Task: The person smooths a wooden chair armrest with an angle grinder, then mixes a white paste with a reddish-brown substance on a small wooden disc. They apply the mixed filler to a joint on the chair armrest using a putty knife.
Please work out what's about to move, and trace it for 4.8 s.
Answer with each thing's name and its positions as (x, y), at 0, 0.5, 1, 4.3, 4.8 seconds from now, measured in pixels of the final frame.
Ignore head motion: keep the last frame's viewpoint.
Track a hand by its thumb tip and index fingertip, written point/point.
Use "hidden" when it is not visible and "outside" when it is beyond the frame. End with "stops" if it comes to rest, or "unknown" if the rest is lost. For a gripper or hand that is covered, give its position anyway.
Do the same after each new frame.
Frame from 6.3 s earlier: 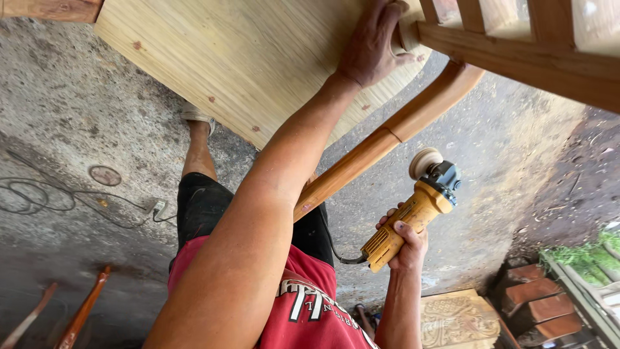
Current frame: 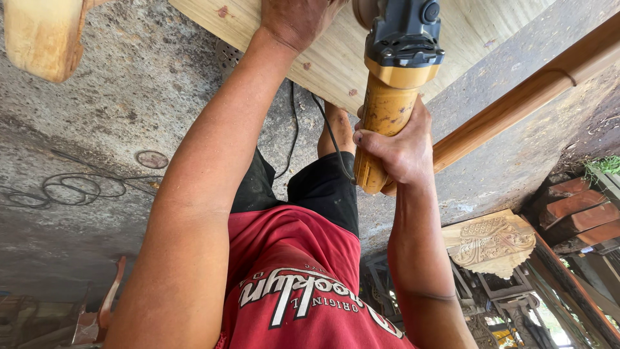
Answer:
yellow angle grinder: (395, 82) (397, 85) (432, 105) (491, 167) (492, 162)
right hand: (361, 132)/(378, 100) (362, 132)/(380, 95) (399, 138)/(405, 98) (475, 185)/(472, 161) (476, 181)/(472, 158)

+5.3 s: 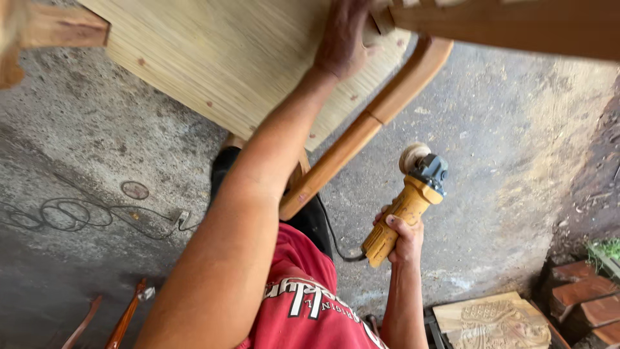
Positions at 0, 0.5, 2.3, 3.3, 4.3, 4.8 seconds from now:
yellow angle grinder: (408, 207) (392, 198) (398, 199) (382, 222) (346, 250) (322, 276)
left hand: (388, 44)/outside (396, 64)/(384, 5) unknown
right hand: (391, 219)/(395, 201) (376, 208)/(380, 195) (384, 209)/(384, 199) (371, 226)/(370, 220) (333, 253)/(334, 238) (316, 259)/(327, 227)

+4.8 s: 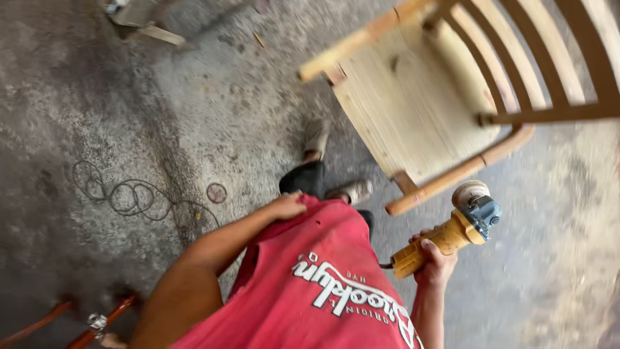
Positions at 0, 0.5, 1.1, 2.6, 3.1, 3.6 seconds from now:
yellow angle grinder: (449, 235) (246, 104) outside outside stops
left hand: (309, 204)/(301, 187) (275, 175)/(280, 156) (187, 41)/(207, 53) unknown
right hand: (426, 242)/(435, 226) (269, 133)/(276, 120) outside outside outside outside/(223, 6)

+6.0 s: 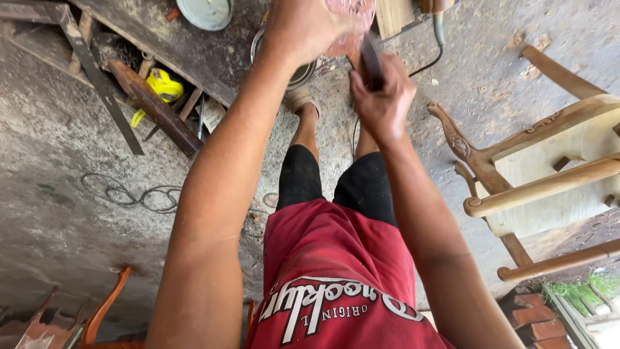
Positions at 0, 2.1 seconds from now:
yellow angle grinder: (437, 5) (458, 3)
putty knife: (371, 64) (258, 57)
small wooden disc with handle and reddish filler: (349, 24) (321, 18)
left hand: (359, 28)/(337, 5) (299, 43)/outside
right hand: (351, 67)/(368, 50) outside

